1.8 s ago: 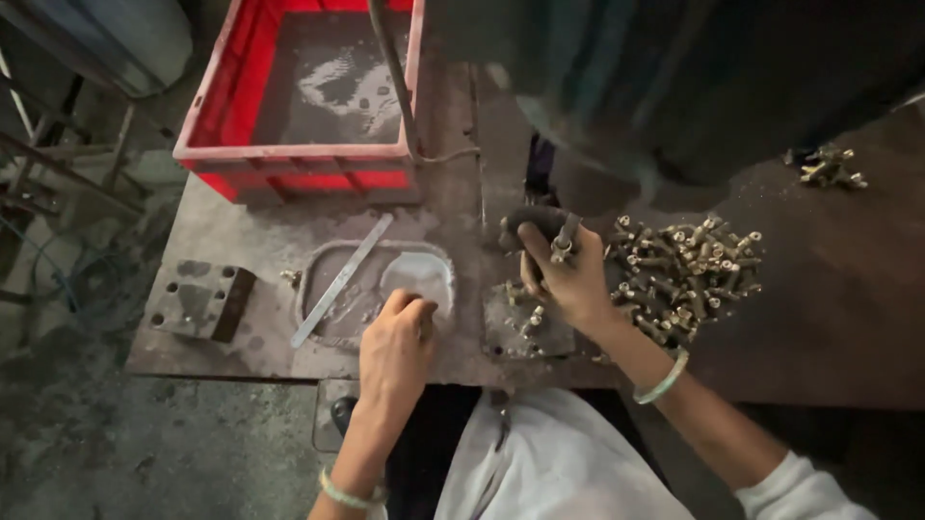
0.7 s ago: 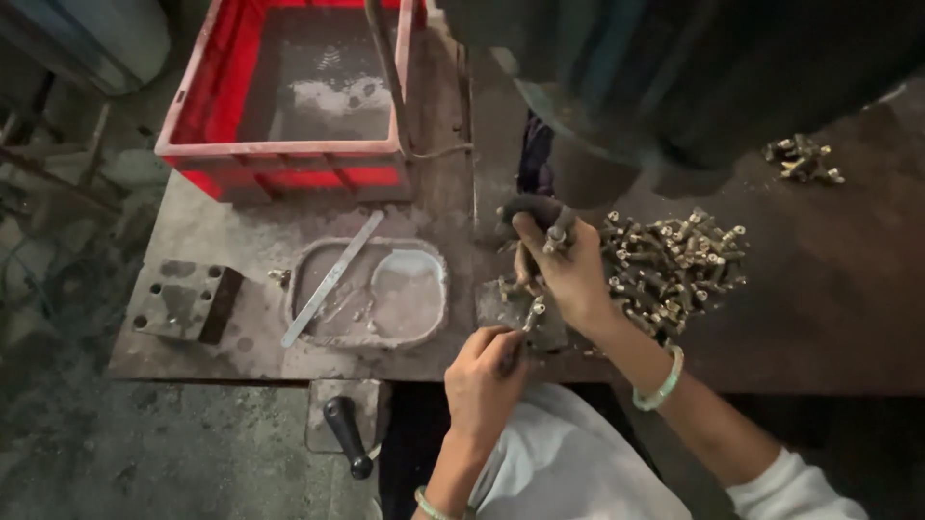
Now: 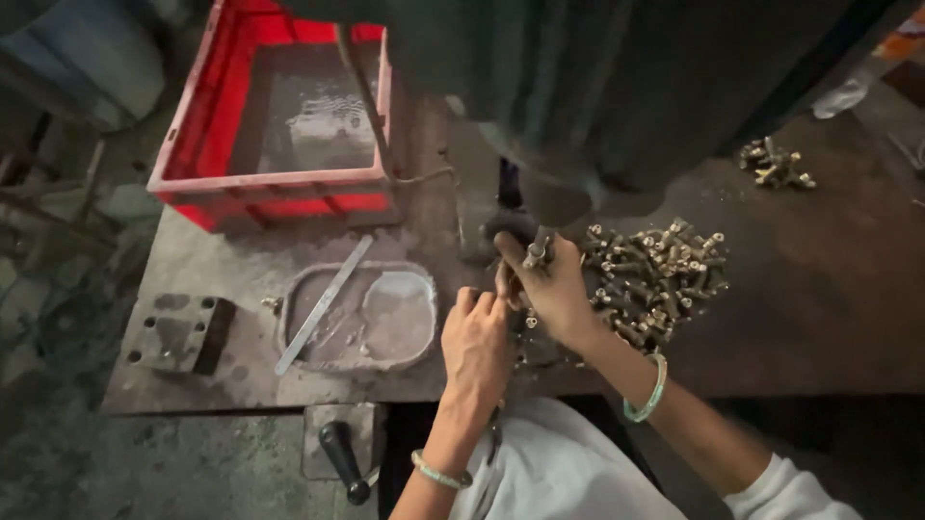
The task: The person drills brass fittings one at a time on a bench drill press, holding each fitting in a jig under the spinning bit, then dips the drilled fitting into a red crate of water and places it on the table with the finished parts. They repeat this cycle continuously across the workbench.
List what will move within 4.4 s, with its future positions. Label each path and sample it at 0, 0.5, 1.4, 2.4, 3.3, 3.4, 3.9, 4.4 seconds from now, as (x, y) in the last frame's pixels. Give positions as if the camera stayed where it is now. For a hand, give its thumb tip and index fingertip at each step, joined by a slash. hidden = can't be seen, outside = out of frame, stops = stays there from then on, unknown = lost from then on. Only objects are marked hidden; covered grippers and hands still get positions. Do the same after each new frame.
dark cloth-wrapped holding jig: (510, 230) (507, 235) (555, 364) (519, 229) (498, 254) (497, 251) (503, 251) (515, 231)
brass valve fitting: (529, 324) (529, 324) (529, 324) (549, 244) (539, 241) (539, 239) (546, 240) (549, 250)
brass T-shaped key piece: (492, 336) (492, 353) (505, 304) stops
left hand: (506, 334)/(502, 273) (496, 360)/(478, 336) (544, 377)/(536, 356) (517, 317)/(494, 281) (547, 350)/(548, 334) (510, 331)/(508, 306) (570, 279)/(572, 276) (530, 369)/(536, 338)
right hand: (503, 236)/(511, 263) (499, 243)/(490, 245) (581, 395)/(563, 351) (511, 233)/(521, 262) (500, 271)/(508, 269) (500, 271)/(515, 280) (499, 267)/(516, 285) (508, 232)/(510, 249)

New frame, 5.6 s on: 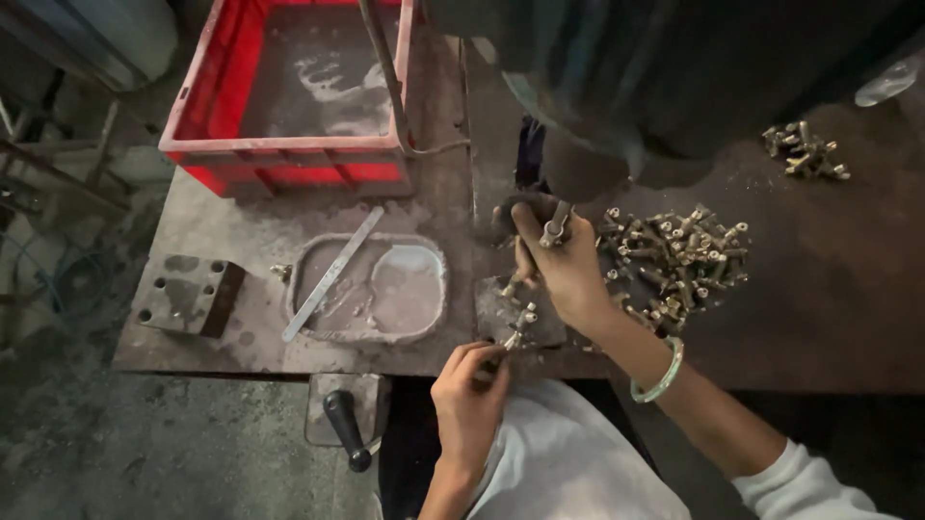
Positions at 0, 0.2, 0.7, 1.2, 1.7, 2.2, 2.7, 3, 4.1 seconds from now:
dark cloth-wrapped holding jig: (526, 212) (522, 216) (526, 216) (526, 206) (509, 241) (552, 354) (549, 292) (520, 228) (526, 212)
brass valve fitting: (556, 225) (552, 228) (555, 229) (557, 224) (544, 237) (530, 372) hidden hidden hidden
brass valve fitting: (525, 318) (525, 318) (525, 318) (525, 318) (525, 318) (525, 318) (522, 291) (544, 238) (547, 228)
brass T-shaped key piece: (510, 289) (510, 289) (507, 304) (503, 321) (508, 301) (512, 280) stops
left hand: (507, 363)/(503, 350) (516, 354)/(510, 341) (521, 293)/(511, 267) (497, 327)/(484, 297) (527, 280)/(543, 243) (524, 392)/(525, 371) (530, 302)/(516, 282) (529, 284)/(489, 231) (632, 305)/(633, 277)
right hand: (517, 209)/(505, 221) (512, 215)/(511, 235) (519, 212)/(524, 235) (520, 203)/(518, 232) (538, 235)/(508, 246) (569, 390)/(572, 358) (543, 320)/(533, 286) (508, 233)/(506, 229) (508, 225)/(503, 225)

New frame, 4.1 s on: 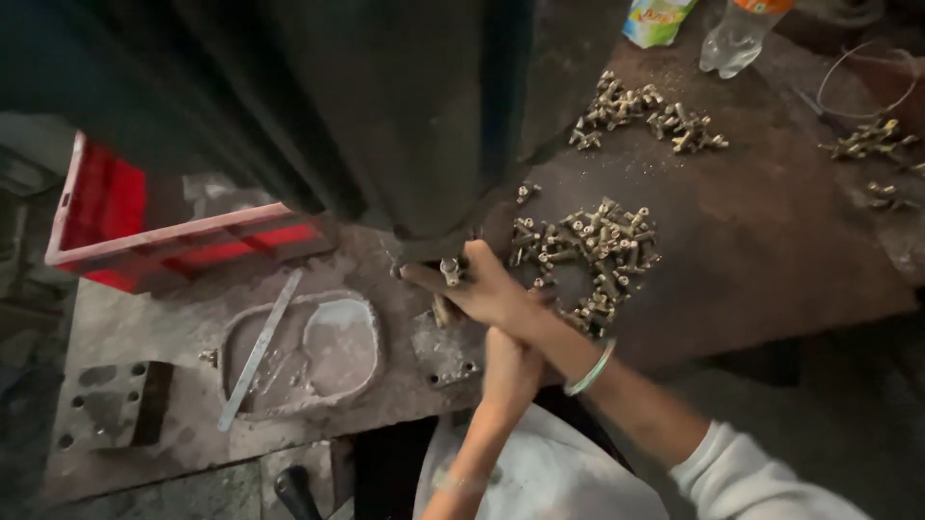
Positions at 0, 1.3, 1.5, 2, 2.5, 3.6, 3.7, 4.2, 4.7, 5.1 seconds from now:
dark cloth-wrapped holding jig: (425, 261) (422, 264) (425, 259) (426, 260) (426, 264) (430, 262) (430, 261) (426, 269) (437, 282) (457, 333)
brass T-shaped key piece: (433, 326) (433, 326) (433, 326) (433, 326) (433, 326) (429, 332) (422, 344) (427, 389) hidden hidden
left hand: (550, 326)/(545, 298) (524, 307)/(526, 304) (529, 397)/(522, 386) (347, 382)/(356, 365) (395, 403)/(394, 390) (438, 341)/(427, 319) (424, 361)/(414, 341) (421, 403)/(406, 372) (413, 325)/(411, 299) (446, 360)/(430, 334)
right hand: (409, 278)/(407, 277) (406, 281)/(425, 293) (418, 275)/(420, 270) (413, 263)/(421, 280) (411, 267)/(410, 271) (415, 269)/(415, 269) (419, 263)/(420, 271) (414, 272)/(407, 277) (446, 298)/(437, 294) (476, 362)/(469, 333)

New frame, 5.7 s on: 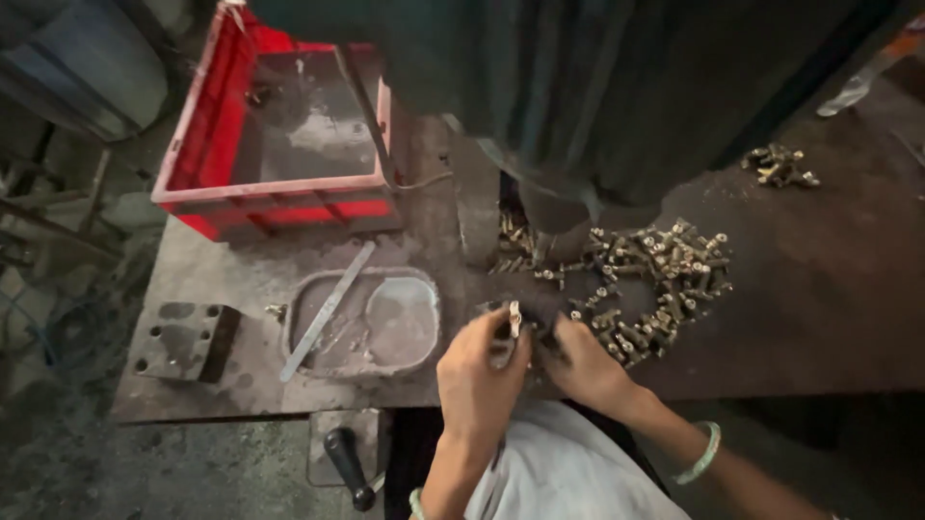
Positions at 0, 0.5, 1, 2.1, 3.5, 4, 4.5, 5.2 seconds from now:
dark cloth-wrapped holding jig: (541, 322) (516, 232) (517, 240) (502, 256) (507, 247) (510, 240) (514, 240) (519, 240)
brass valve fitting: (513, 319) (538, 250) (543, 248) (537, 244) (535, 258) (537, 253) (541, 250) (545, 251)
small brass plug pin: hidden hidden hidden hidden hidden (486, 368) (515, 355) hidden
left hand: (528, 339)/(511, 310) (510, 344)/(477, 304) (562, 377)/(567, 336) (526, 361)/(540, 316) (416, 353)/(421, 340) (481, 387)/(477, 375) (523, 369)/(515, 360) (504, 345)/(510, 305)
right hand: (539, 346)/(527, 317) (500, 235)/(514, 251) (506, 238)/(517, 247) (508, 272)/(524, 274) (495, 254)/(490, 257) (504, 241)/(496, 247) (504, 245)/(499, 255) (512, 237)/(505, 247)

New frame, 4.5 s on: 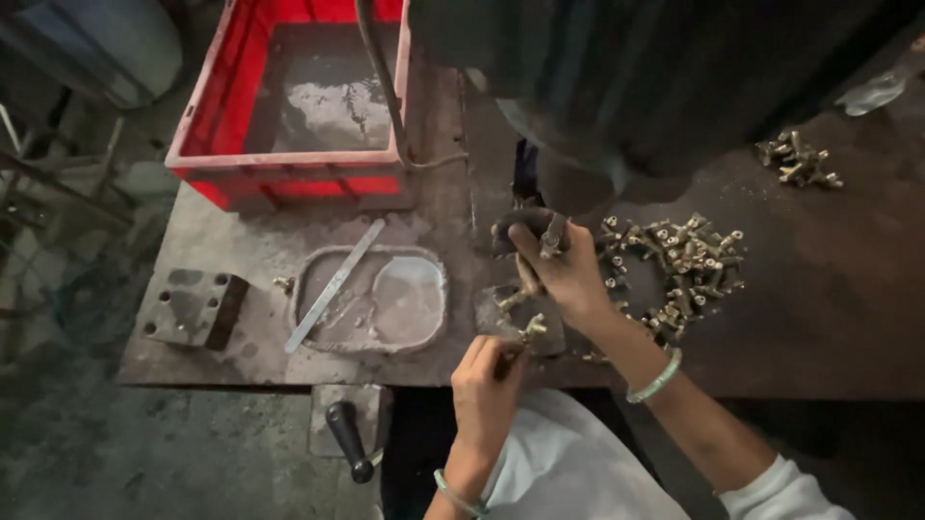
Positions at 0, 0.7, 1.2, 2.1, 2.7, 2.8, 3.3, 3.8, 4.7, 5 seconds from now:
dark cloth-wrapped holding jig: (525, 227) (530, 227) (533, 232) (527, 247) (529, 231) (523, 230) (530, 237) (567, 284) stops
brass valve fitting: (552, 237) (555, 239) (557, 242) (556, 246) (557, 241) (551, 239) (558, 244) (552, 284) hidden hidden
brass T-shaped key piece: (512, 302) (508, 303) (505, 304) (506, 347) (506, 346) (503, 339) (513, 272) (503, 297) (512, 287) (510, 286)
left hand: (526, 357)/(518, 347) (508, 332)/(516, 292) (510, 313)/(502, 291) (499, 349)/(489, 324) (499, 352)/(488, 327) (499, 351)/(488, 327) (498, 296)/(470, 251) (508, 307)/(508, 278) (517, 313)/(518, 288) (503, 317)/(508, 289)
right hand: (514, 231)/(508, 241) (523, 223)/(515, 233) (518, 229)/(516, 245) (523, 232)/(519, 242) (517, 230)/(516, 247) (515, 226)/(516, 247) (508, 241)/(512, 244) (550, 297)/(549, 274) (569, 302)/(553, 284) (561, 302)/(555, 281)

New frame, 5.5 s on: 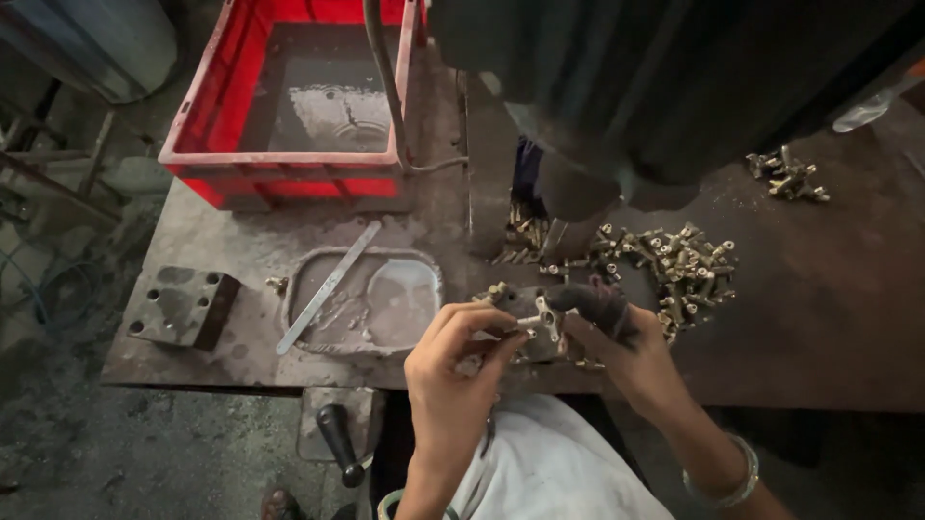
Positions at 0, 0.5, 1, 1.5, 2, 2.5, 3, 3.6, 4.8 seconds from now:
dark cloth-wrapped holding jig: (590, 305) (574, 317) (571, 353) (554, 315) (568, 259) (556, 286) (578, 231) (566, 236) (570, 264)
brass valve fitting: (546, 318) (485, 283) (421, 247) hidden hidden hidden hidden hidden hidden
brass valve fitting: (527, 331) (527, 331) (527, 331) (527, 319) (540, 253) (524, 275) (553, 233) (542, 243) (546, 249)
brass valve fitting: hidden hidden hidden hidden hidden hidden (623, 331) hidden (511, 310)
left hand: (520, 340)/(507, 320) (511, 358)/(523, 327) (405, 291)/(392, 254) (484, 327)/(476, 302) (517, 280)/(511, 252) (594, 306)/(599, 287) (593, 333)/(591, 308) (565, 311)/(566, 297) (414, 329)/(418, 320)
right hand: (574, 322)/(565, 320) (556, 338)/(554, 332) (560, 381)/(562, 370) (537, 337)/(531, 306) (547, 271)/(542, 268) (530, 274)/(530, 267) (566, 250)/(551, 245) (557, 263)/(538, 245) (547, 272)/(533, 259)

